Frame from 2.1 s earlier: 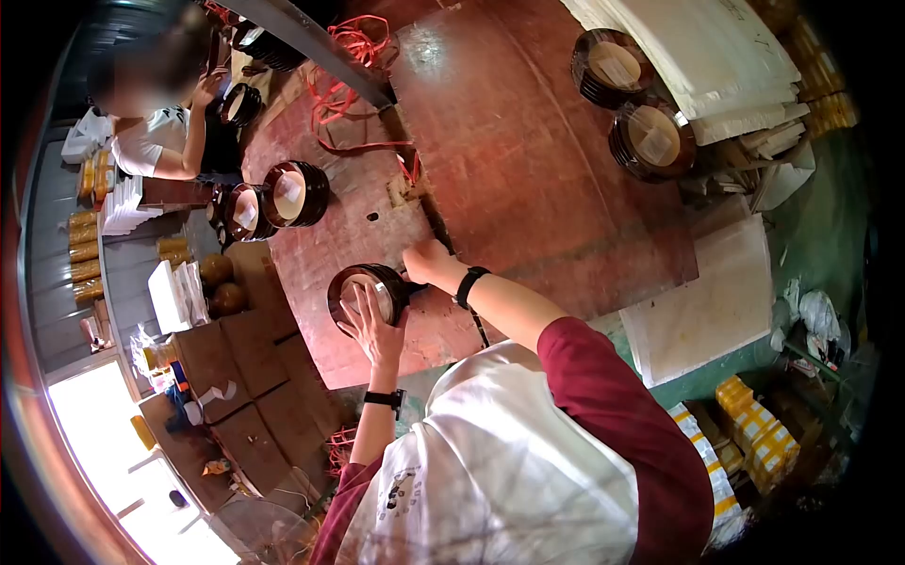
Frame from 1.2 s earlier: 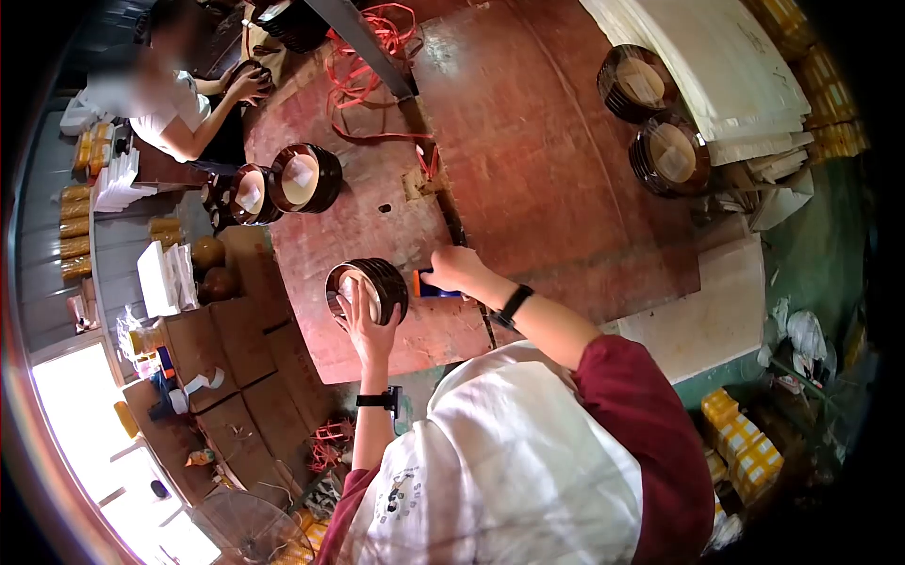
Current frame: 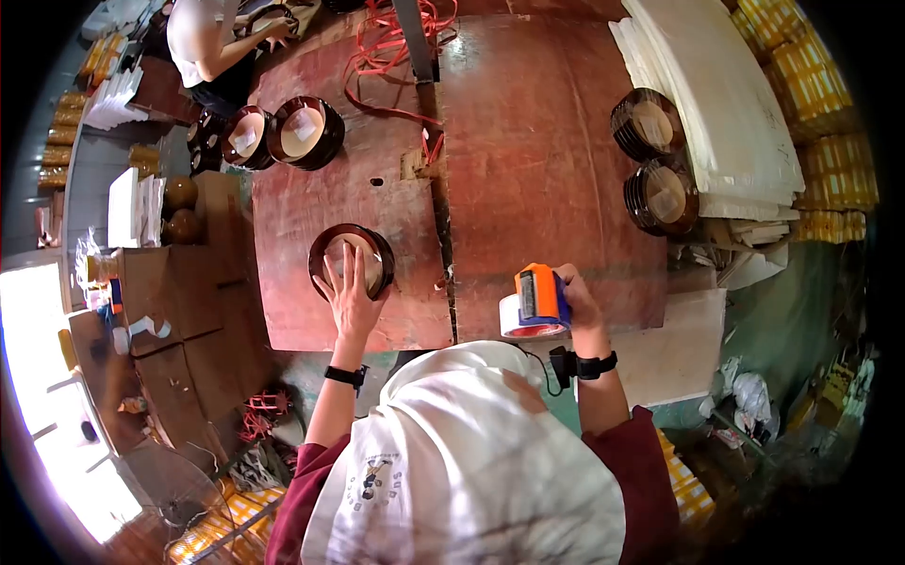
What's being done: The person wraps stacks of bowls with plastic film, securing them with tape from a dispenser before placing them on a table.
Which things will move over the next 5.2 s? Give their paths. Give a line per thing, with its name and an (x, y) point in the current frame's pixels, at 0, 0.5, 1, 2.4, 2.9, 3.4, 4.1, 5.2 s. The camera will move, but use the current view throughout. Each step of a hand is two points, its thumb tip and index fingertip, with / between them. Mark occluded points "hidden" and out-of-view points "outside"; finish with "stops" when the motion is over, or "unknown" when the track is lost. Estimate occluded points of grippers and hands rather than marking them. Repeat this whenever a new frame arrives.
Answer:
blue and orange tape dispenser: (537, 302) (530, 309) (542, 312) (462, 342) (321, 344) (299, 332) (323, 336) (322, 357)
left hand: (387, 288)/(358, 248) (393, 286)/(364, 250) (398, 298)/(404, 266) (356, 313)/(365, 312) (252, 355)/(281, 356) (275, 333)/(290, 337) (302, 332)/(310, 336) (314, 363)/(306, 361)
right hand: (568, 292)/(543, 296) (564, 294)/(527, 301) (575, 301)/(544, 308) (486, 333)/(466, 331) (312, 346)/(344, 337) (291, 331)/(327, 319) (315, 344)/(343, 329) (315, 368)/(341, 346)

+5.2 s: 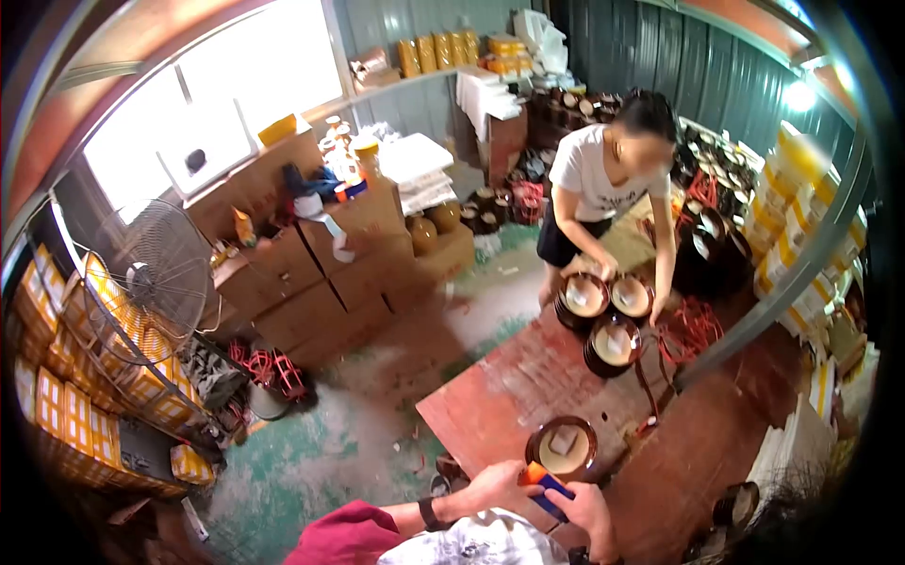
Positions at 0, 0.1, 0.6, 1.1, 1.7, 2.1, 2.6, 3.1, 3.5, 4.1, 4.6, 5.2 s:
blue and orange tape dispenser: (547, 490) (544, 486) (537, 475) (522, 493) (506, 484) (509, 484) (507, 483) (511, 484) (513, 484) (514, 485) (507, 482) (525, 495)
left hand: (541, 489)/(522, 478) (538, 488)/(519, 473) (532, 481)/(521, 458) (516, 487)/(503, 473) (503, 478)/(489, 465) (504, 477)/(490, 465) (501, 476)/(487, 464) (506, 477)/(493, 462) (508, 478)/(494, 464) (509, 479)/(496, 465) (505, 483)/(496, 466) (510, 478)/(508, 476)
right hand: (547, 494)/(560, 496) (545, 492)/(558, 495) (542, 481)/(555, 484) (526, 498)/(534, 501) (521, 487)/(527, 483) (591, 421)/(594, 413) (593, 439)/(596, 439) (599, 461)/(598, 466) (593, 465)/(592, 473) (513, 498)/(534, 480) (495, 498)/(498, 491) (522, 516)/(532, 502)

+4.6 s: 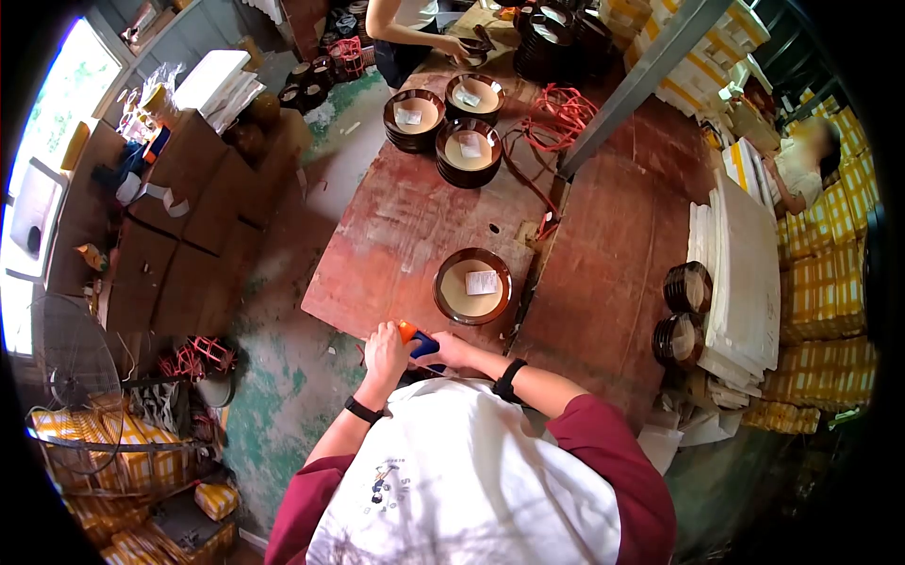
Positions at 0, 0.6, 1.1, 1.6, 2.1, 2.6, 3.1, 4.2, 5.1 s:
blue and orange tape dispenser: (419, 342) (432, 354) (451, 351) (484, 323) (524, 310) (522, 294) (493, 268) (530, 274) (552, 309)
left hand: (416, 344)/(397, 331) (400, 345)/(400, 342) (408, 334)/(410, 331) (400, 277)/(401, 283) (394, 247)/(392, 254) (400, 253)/(399, 260) (412, 266)/(413, 268) (423, 259)/(443, 260) (508, 309)/(492, 257)
right hand: (416, 364)/(417, 354) (444, 378)/(449, 356) (463, 381)/(475, 352) (492, 346)/(501, 345) (530, 326)/(539, 332) (529, 309)/(544, 315) (492, 269)/(514, 283) (527, 273)/(547, 288) (556, 306)/(562, 319)

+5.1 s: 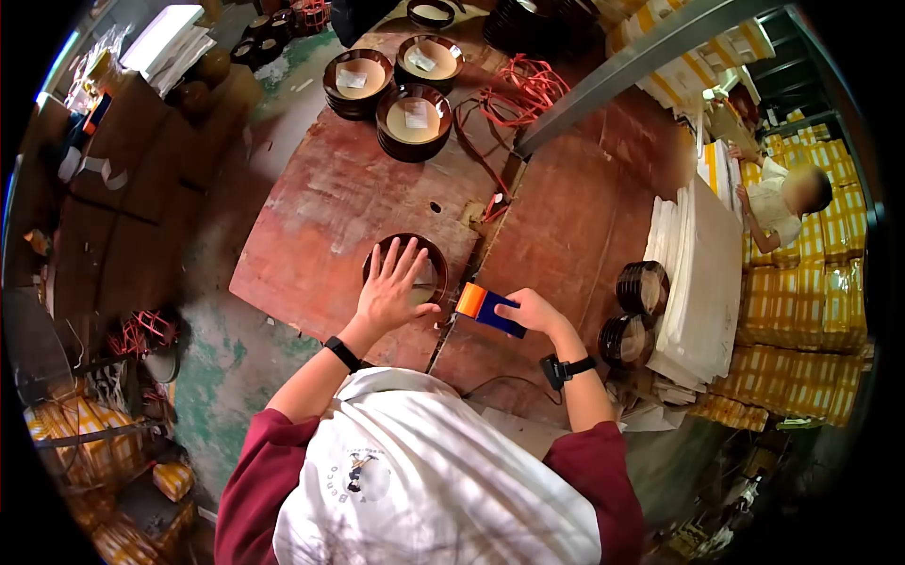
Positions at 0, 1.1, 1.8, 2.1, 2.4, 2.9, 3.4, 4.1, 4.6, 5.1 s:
blue and orange tape dispenser: (491, 309) (509, 326) (494, 286) (457, 300) (455, 307) (454, 309) (450, 332) (453, 302) (453, 315) (435, 313)
stack of brown glazed bowls: (406, 271) (410, 271) (433, 230) (431, 216) (413, 224) (446, 241) (441, 231) (437, 232) (430, 236) (427, 237)
left hand: (441, 308)/(426, 249) (427, 316)/(440, 280) (459, 230)/(457, 207) (458, 192)/(437, 186) (413, 188)/(388, 199) (463, 273)/(482, 237) (448, 211)/(414, 199) (466, 231)/(459, 211) (462, 230)/(458, 211) (456, 227)/(451, 207)
right hand: (494, 309)/(502, 320) (511, 327)/(512, 336) (516, 266)/(495, 273) (477, 285)/(459, 291) (477, 292)/(460, 301) (479, 294)/(457, 302) (465, 321)/(453, 329) (478, 290)/(457, 297) (464, 290)/(450, 308) (429, 286)/(423, 297)

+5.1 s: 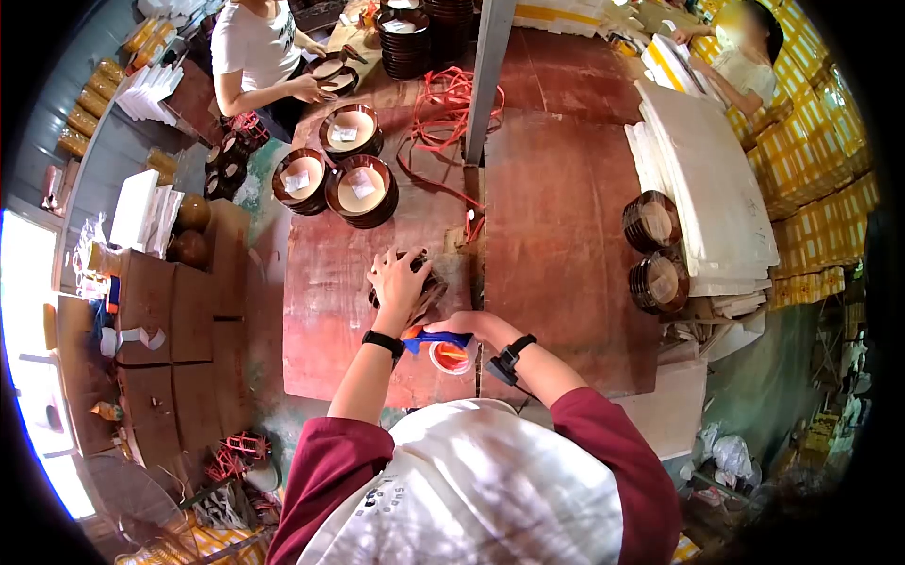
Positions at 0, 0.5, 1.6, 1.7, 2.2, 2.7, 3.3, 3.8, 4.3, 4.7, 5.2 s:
blue and orange tape dispenser: (443, 347) (496, 379) (538, 397) (543, 396) (568, 431) (567, 429) (559, 396) (436, 269) (399, 233) (424, 310) (436, 360)
stack of brown glazed bowls: (406, 287) (404, 290) (443, 309) (482, 295) (616, 237) (609, 231) stops
stack of brown glazed bowls: (362, 191) (362, 191) (362, 191) (362, 191) (362, 191) (362, 191) (362, 191) (362, 191) (361, 189) (379, 264) (395, 323)
left hand: (428, 265)/(417, 250) (432, 293)/(412, 253) (414, 328)/(425, 318) (450, 313)/(460, 304) (590, 240)/(593, 232) (590, 239)/(586, 227) (467, 279)/(473, 278) (319, 227)/(332, 232) (341, 190)/(338, 184) (357, 265)/(351, 253) (375, 328)/(368, 313)
right hand: (423, 328)/(429, 337) (498, 356)/(487, 367) (549, 374)/(534, 384) (555, 374)/(537, 382) (585, 418)/(571, 424) (584, 418)/(569, 419) (573, 376)/(561, 391) (419, 248)/(422, 251) (387, 218)/(387, 203) (416, 303)/(407, 276) (430, 359)/(418, 330)

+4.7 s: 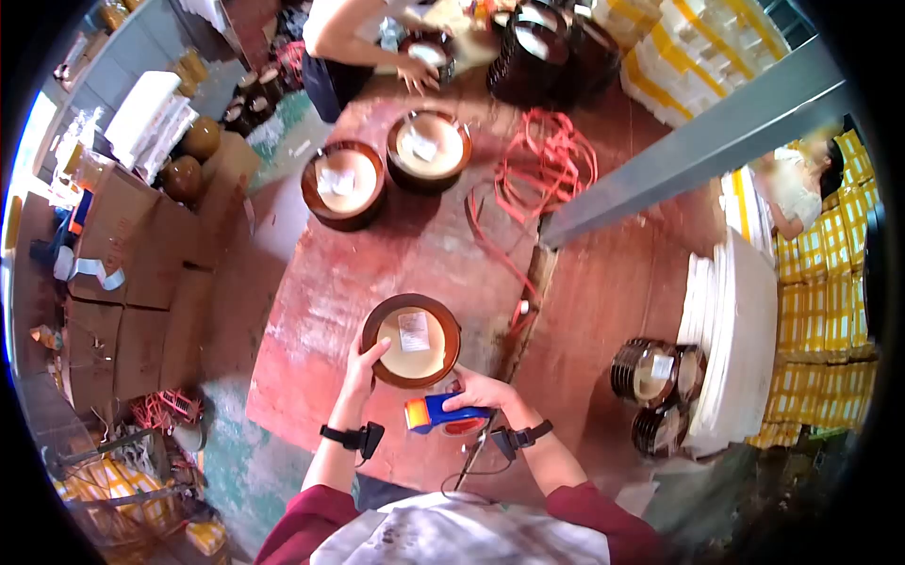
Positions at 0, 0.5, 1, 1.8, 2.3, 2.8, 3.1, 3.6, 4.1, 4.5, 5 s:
blue and orange tape dispenser: (447, 414) (443, 469) (457, 501) (471, 539) (430, 556) (428, 543) (427, 527) (468, 512) (447, 511) (464, 503) (475, 497)
stack of brown glazed bowls: (410, 340) (406, 413) stops
left hand: (388, 342)/(381, 315) (385, 418)/(377, 391) (385, 419)/(379, 394) (365, 432)/(360, 415) (372, 530)/(393, 533) (387, 517)/(389, 515) (378, 501)/(377, 500) (297, 401)/(296, 407) (335, 370)/(331, 380) (372, 390)/(362, 400) (350, 382)/(362, 375)
right hand: (443, 410)/(436, 360) (438, 470)/(430, 427) (454, 493)/(451, 473) (478, 546)/(479, 517) outside/(448, 537) outside/(444, 532) (430, 552)/(440, 516) (471, 526)/(483, 499) (437, 517)/(464, 495) (456, 505)/(478, 484) (467, 500)/(487, 479)

